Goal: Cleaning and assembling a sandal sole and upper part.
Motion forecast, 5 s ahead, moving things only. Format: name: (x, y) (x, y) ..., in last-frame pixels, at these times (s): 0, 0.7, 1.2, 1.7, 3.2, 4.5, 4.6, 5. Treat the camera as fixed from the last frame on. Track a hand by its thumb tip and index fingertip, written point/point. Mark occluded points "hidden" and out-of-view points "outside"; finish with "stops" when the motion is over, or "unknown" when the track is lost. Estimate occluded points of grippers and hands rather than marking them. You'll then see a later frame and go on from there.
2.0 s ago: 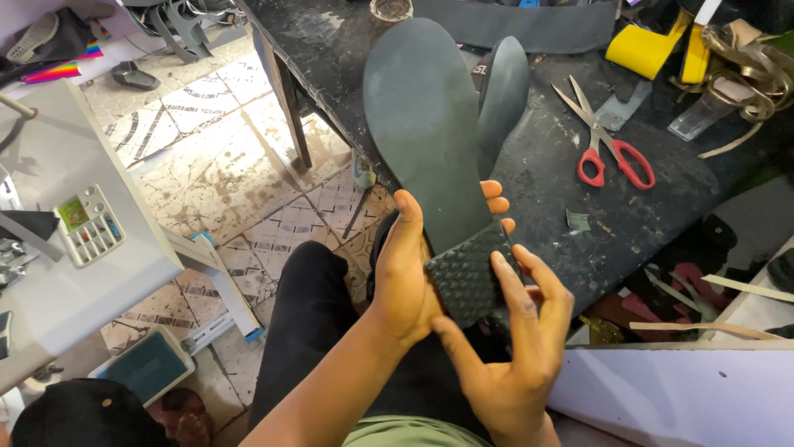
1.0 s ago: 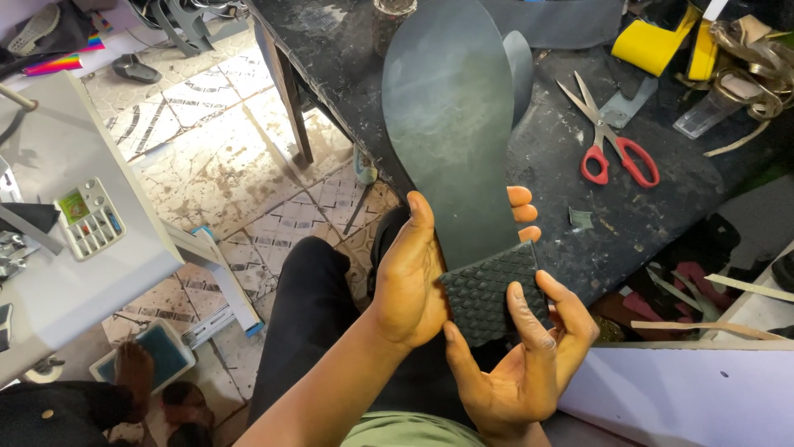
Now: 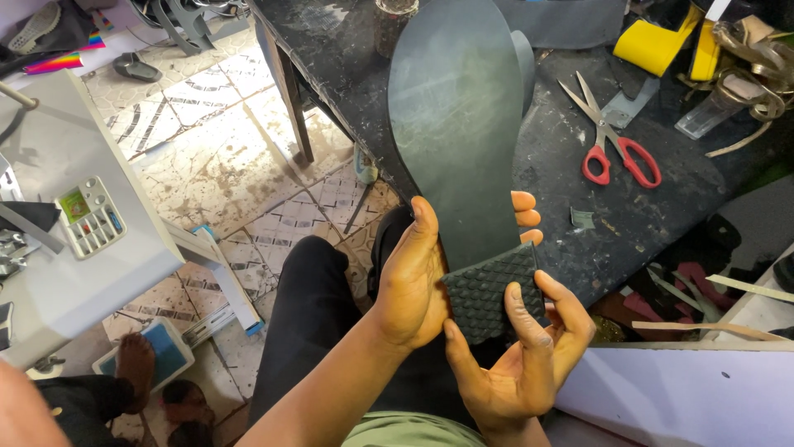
black flat sandal sole: (462, 139) (445, 148) (456, 159) (474, 140) (256, 142) (206, 212) (212, 212) (213, 207)
black textured rubber heel piece: (494, 293) (477, 284) (474, 289) (472, 253) (291, 239) (297, 243) (296, 254) (273, 272)
left hand: (408, 194)/(508, 191) (472, 274)/(493, 186) (462, 280)/(499, 188) (457, 225)/(460, 233) (286, 219)/(290, 209) (173, 233)/(231, 202) (176, 230)/(230, 200) (186, 227)/(245, 203)
right hand: (447, 318)/(507, 291) (441, 325)/(496, 280) (489, 283)/(472, 276) (486, 252)/(474, 254) (336, 232)/(334, 215) (305, 248)/(311, 243) (310, 246)/(311, 234) (279, 270)/(302, 244)

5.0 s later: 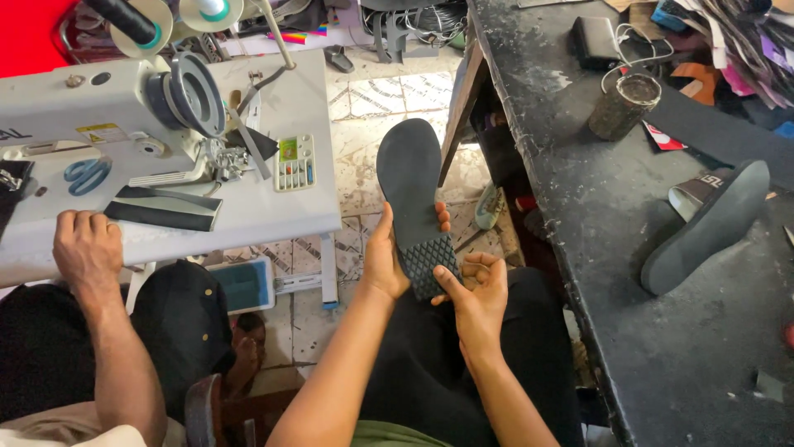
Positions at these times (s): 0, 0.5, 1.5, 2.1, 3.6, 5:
black flat sandal sole: (411, 192) (405, 196) (412, 191) (434, 187) (568, 66) (557, 68)
black textured rubber heel piece: (431, 266) (463, 248) (429, 263) (450, 266) (580, 135) (556, 126)
left hand: (385, 200)/(435, 200) (381, 200)/(429, 195) (385, 206)/(431, 198) (454, 247)/(465, 193) (578, 112)/(555, 87) (527, 132)/(516, 118)
right hand: (438, 267)/(462, 254) (470, 259)/(468, 254) (435, 272)/(441, 283) (453, 277)/(455, 291) (704, 318)/(691, 317) (746, 323)/(731, 320)

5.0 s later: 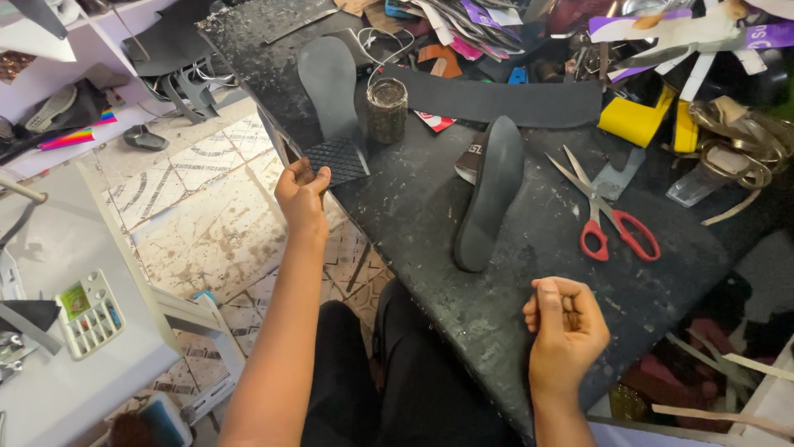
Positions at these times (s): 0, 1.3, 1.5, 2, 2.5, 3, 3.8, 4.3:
black textured rubber heel piece: (336, 163) (405, 207) (405, 207) hidden hidden hidden hidden hidden
small wooden-handled brush: hidden hidden hidden hidden hidden hidden outside (520, 151)
left hand: (325, 170)/(311, 160) (362, 206)/(362, 167) (407, 205)/(388, 157) (427, 195)/(412, 162) (426, 178)/(413, 147) (422, 177)/(411, 147) (414, 171)/(403, 144) (399, 181)/(386, 155)
right hand: (546, 283)/(536, 285) (543, 284)/(533, 287) (544, 288)/(534, 290) (570, 224)/(542, 234) outside outside outside (531, 127)/(527, 111)

